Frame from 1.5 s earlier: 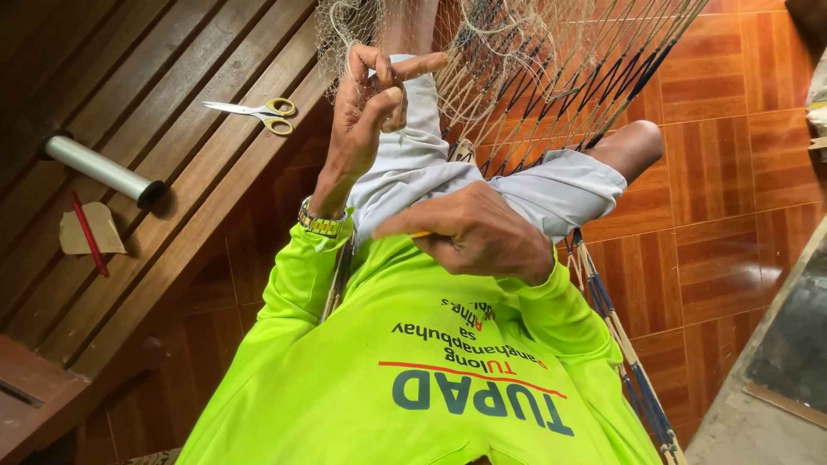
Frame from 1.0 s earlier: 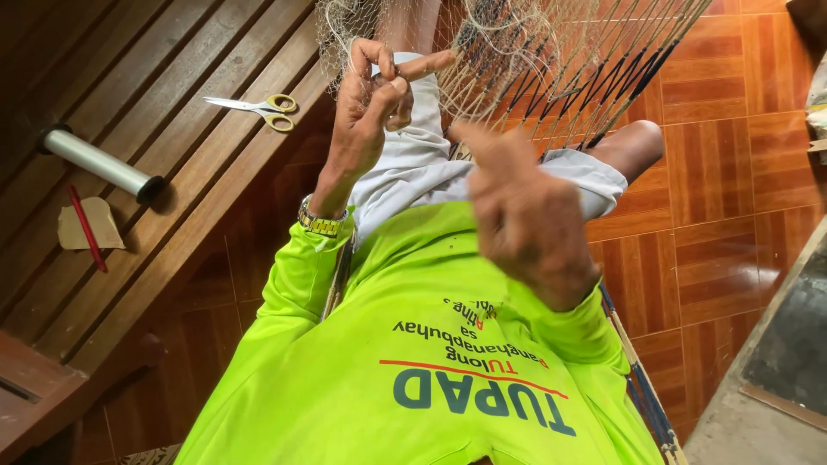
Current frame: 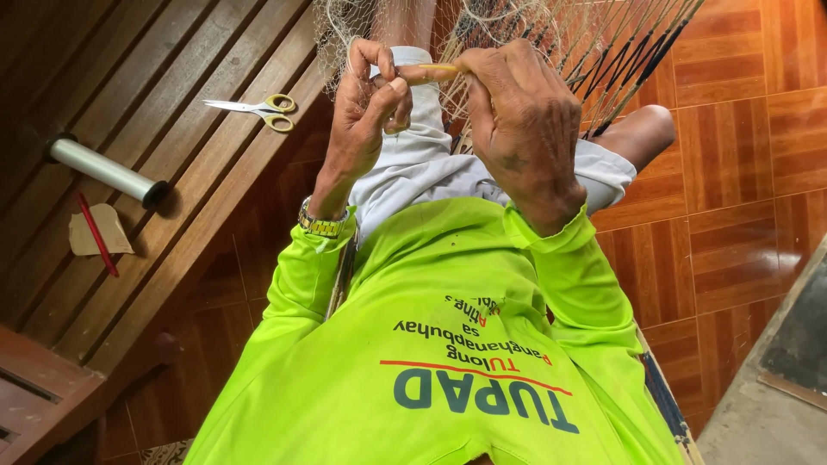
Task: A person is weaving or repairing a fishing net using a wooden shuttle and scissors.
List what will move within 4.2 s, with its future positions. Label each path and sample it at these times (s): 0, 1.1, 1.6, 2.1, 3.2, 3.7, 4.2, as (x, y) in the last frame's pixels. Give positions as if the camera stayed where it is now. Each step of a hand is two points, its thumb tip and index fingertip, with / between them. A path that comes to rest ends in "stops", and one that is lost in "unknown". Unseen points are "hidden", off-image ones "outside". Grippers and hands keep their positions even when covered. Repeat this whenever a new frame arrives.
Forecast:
wooden netting shuttle: (437, 70) (429, 86) (391, 98) (385, 214) (566, 230) (461, 236) (440, 220)
left hand: (404, 81)/(382, 82) (417, 90)/(406, 83) (421, 105)/(417, 96) (422, 92)/(412, 96) (381, 66)/(366, 76) (378, 57)/(361, 73) (379, 57)/(363, 69)
right hand: (474, 72)/(464, 66) (449, 84)/(450, 70) (407, 90)/(406, 86) (393, 211)/(385, 209) (483, 226)/(466, 220) (445, 233)/(426, 236) (428, 224)/(409, 227)

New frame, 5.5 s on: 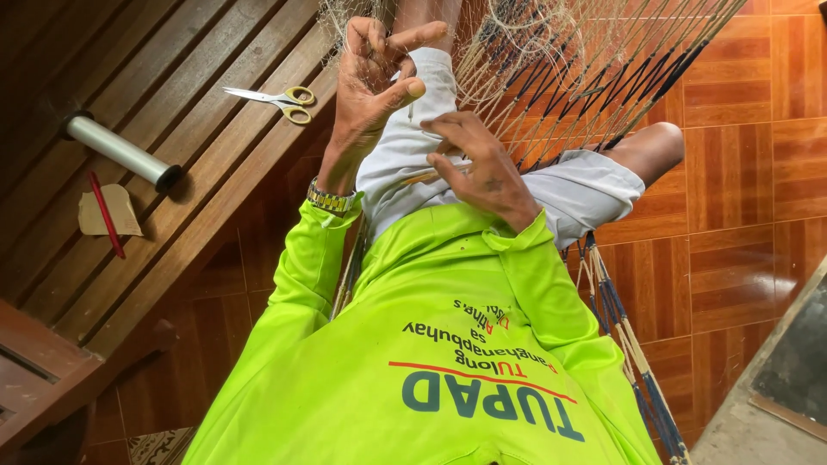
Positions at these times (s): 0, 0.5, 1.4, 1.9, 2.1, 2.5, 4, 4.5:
yellow-handled scissors: (278, 99) (278, 99) (265, 106) (250, 97) (195, 103) (535, 141) (463, 91) (464, 89)
pale mesh fishing net: (446, 23) (459, 26) (463, 15) (466, 3) (466, 10) (439, 63) (405, 63) (405, 64)
left hand: (425, 83)/(374, 56) (444, 69)/(390, 46) (454, 42)/(411, 28) (468, 63)/(421, 40) (465, 70)/(418, 41) (396, 83)/(437, 46) (389, 51)/(401, 40) (392, 61)/(405, 39)
right hand: (429, 157)/(422, 124) (373, 172)/(370, 173) (282, 118)/(274, 109) (264, 105)/(269, 112) (239, 139)/(212, 106) (566, 184)/(531, 146) (474, 131)/(472, 95) (471, 128)/(472, 92)

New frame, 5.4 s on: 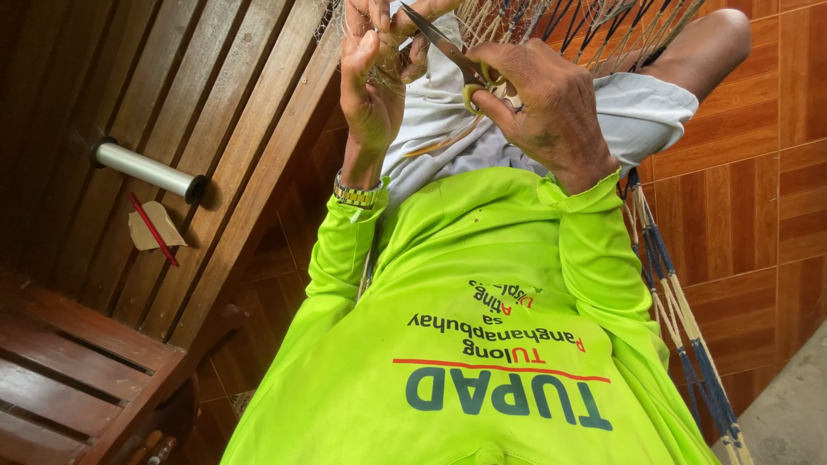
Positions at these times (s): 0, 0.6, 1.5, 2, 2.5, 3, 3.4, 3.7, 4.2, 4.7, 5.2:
wooden netting shuttle: (442, 143) (442, 143) (442, 143) (442, 143) (442, 143) (467, 144) (472, 132) (476, 122) (487, 96) (584, 57) (606, 52)
yellow-handled scissors: (460, 59) (436, 105) (271, 73) (263, 51) (262, 83) stops
pale mesh fishing net: (390, 39) (359, 17) outside outside outside outside outside outside outside outside outside
left hand: (376, 34)/(377, 32) (340, 3)/outside outside outside outside (282, 25)/(301, 24) (274, 54)/(297, 48) (282, 47)/(307, 43) (309, 37)/(331, 38) (291, 49)/(314, 43) (284, 57)/(305, 50)
right hand: (475, 91)/(475, 57) (459, 131)/(449, 101) (339, 109)/(338, 113) (333, 116)/(334, 118) (450, 149)/(430, 132) (486, 140)/(471, 135) (479, 133)/(483, 133) (494, 102)/(505, 110) (471, 71)/(443, 11) (567, 10)/(542, 17) outside/(564, 1)

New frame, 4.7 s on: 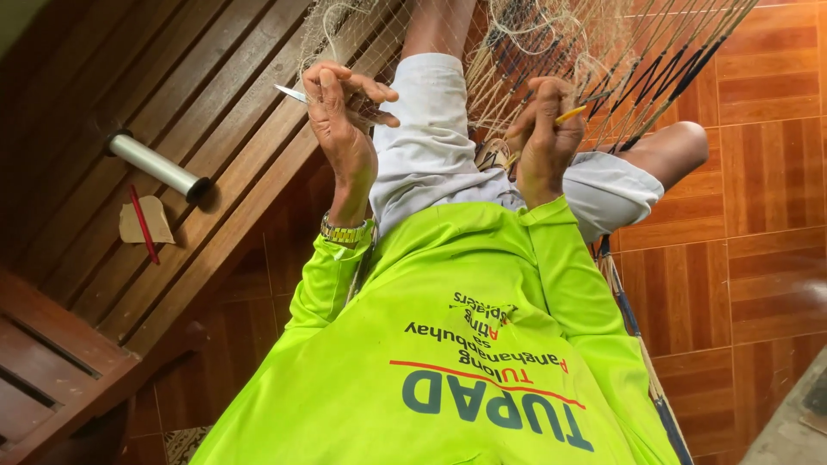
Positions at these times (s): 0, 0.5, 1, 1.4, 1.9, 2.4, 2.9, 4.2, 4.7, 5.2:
wooden netting shuttle: (563, 118) (580, 116) (586, 112) (609, 94) (574, 92) (561, 132) (610, 96) (535, 85) (573, 81) (580, 83)
pale mesh fishing net: (459, 39) (464, 43) (474, 47) (483, 47) (479, 56) (461, 55) (455, 59) (450, 59) (472, 59) (477, 62)
left hand: (326, 78)/(346, 76) (319, 83)/(337, 81) (340, 87)/(355, 89) (378, 89)/(382, 98) (366, 94)/(381, 105) (356, 100)/(370, 103) (341, 97)/(357, 99) (345, 84)/(355, 92) (382, 80)/(380, 83) (377, 82)/(380, 83)
right hand: (551, 85)/(531, 90) (573, 80)/(549, 80) (576, 78)/(554, 76) (589, 61)/(568, 67) (546, 75)/(532, 82) (541, 130)/(543, 157) (605, 107)/(597, 124) (491, 80)/(493, 88) (527, 77)/(526, 86) (533, 77)/(532, 85)

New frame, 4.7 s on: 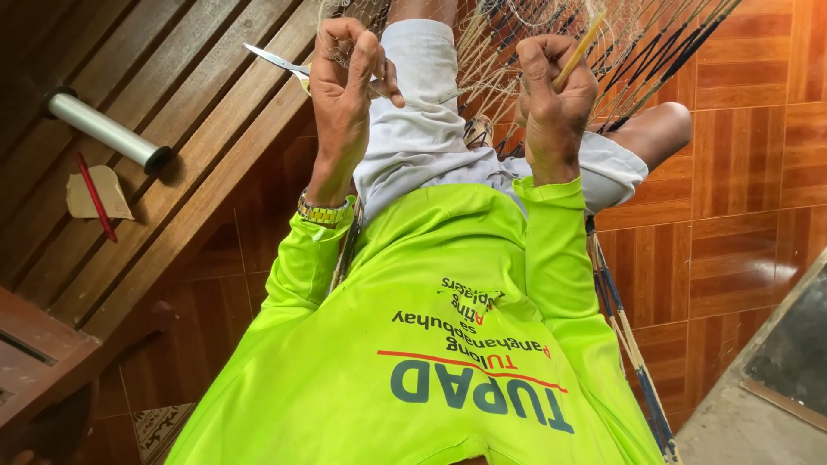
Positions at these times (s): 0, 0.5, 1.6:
pale mesh fishing net: (472, 23) (476, 27) (478, 47)
left hand: (372, 43)/(369, 46) (366, 44)/(369, 46) (384, 40)/(396, 40)

